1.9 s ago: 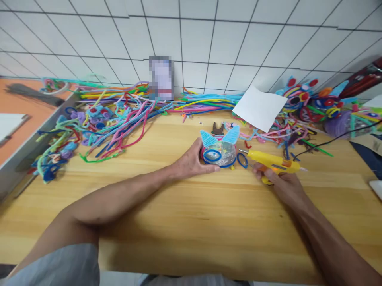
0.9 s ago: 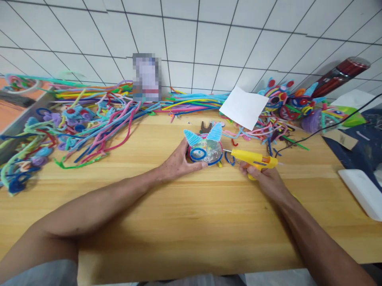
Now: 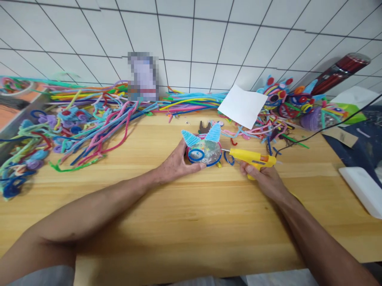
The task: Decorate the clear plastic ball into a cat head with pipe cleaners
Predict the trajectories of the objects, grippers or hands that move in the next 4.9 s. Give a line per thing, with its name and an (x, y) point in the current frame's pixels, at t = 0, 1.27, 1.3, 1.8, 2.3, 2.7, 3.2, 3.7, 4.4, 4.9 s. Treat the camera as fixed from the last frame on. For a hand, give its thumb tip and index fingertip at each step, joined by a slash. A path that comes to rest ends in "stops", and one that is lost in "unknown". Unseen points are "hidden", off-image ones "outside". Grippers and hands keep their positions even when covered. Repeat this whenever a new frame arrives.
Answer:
yellow hot glue gun: (254, 159) (253, 158) (253, 158) (266, 155) (297, 162) (318, 167) stops
dark blue pipe cleaner ring: (229, 158) (229, 158) (229, 158) (229, 158) (229, 158) (229, 158) (227, 153) (232, 158) (216, 155) (214, 159)
right hand: (245, 164)/(242, 170) (244, 165)/(239, 169) (244, 165)/(239, 169) (256, 159)/(251, 163) unknown

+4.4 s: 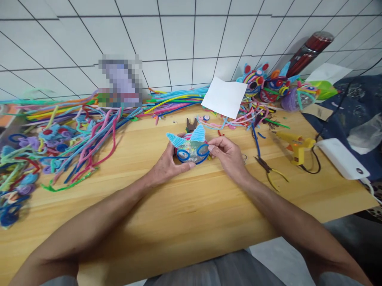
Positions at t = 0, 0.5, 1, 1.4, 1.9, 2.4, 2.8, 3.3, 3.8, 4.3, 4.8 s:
dark blue pipe cleaner ring: (203, 149) (201, 153) (203, 154) (198, 153) (194, 154) (197, 156) (202, 155) (205, 155) (200, 156) stops
left hand: (196, 165)/(186, 134) (198, 158)/(184, 138) (200, 159)/(180, 136) (193, 156)/(179, 137) (186, 154)/(175, 133) (192, 157)/(180, 134) (197, 159)/(181, 134) unknown
right hand: (207, 146)/(208, 147) (204, 149)/(207, 149) (204, 151)/(210, 147) (202, 151)/(206, 147) (199, 152)/(204, 148) (201, 153)/(207, 150) (205, 152)/(212, 149) (206, 153)/(214, 149) (204, 153)/(210, 151) stops

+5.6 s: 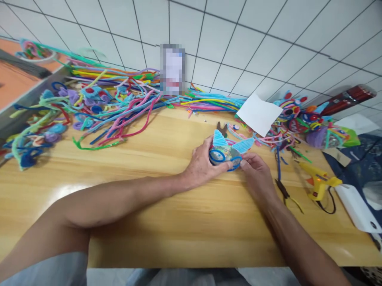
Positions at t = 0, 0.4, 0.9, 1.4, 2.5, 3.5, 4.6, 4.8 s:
dark blue pipe cleaner ring: (235, 163) (235, 162) (230, 161) (229, 161) (232, 160) (225, 155) (228, 157) (240, 158)
right hand: (240, 160)/(241, 159) (239, 161)/(241, 159) (238, 160)/(239, 160) (237, 160)/(238, 160) (236, 158)/(238, 156) (236, 157)/(235, 160) (237, 160)/(238, 162) (252, 161)/(252, 163)

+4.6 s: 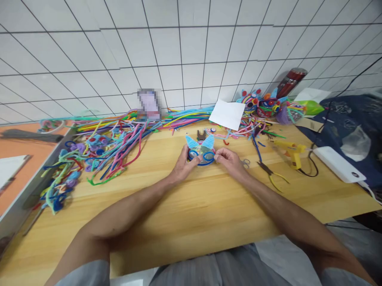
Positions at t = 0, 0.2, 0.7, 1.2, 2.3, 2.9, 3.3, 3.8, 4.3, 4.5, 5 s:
yellow hot glue gun: (293, 150) (293, 150) (293, 150) hidden (234, 164) stops
dark blue pipe cleaner ring: (209, 156) (220, 155) (238, 146) stops
right hand: (214, 156)/(217, 158) (227, 153)/(229, 155) (276, 155)/(283, 161) unknown

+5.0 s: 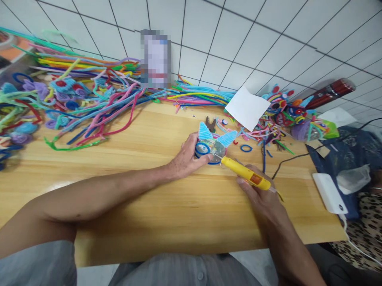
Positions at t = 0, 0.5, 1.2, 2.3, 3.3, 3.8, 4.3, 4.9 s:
yellow hot glue gun: (246, 173) (247, 173) (250, 172) hidden (309, 173) stops
dark blue pipe cleaner ring: (246, 148) (246, 148) (246, 148) (246, 148) (244, 153) (221, 155) stops

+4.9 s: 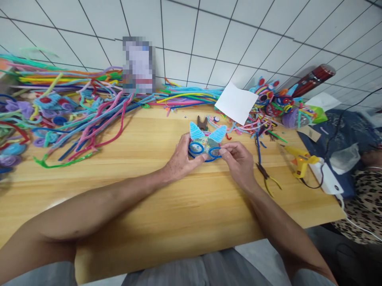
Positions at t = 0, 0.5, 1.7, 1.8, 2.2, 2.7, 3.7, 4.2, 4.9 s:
right hand: (219, 150)/(220, 149) (219, 150)/(219, 149) (217, 151)/(219, 151) (216, 151)/(218, 151) (216, 150)/(218, 152) (215, 151)/(218, 151) (214, 153)/(218, 152) stops

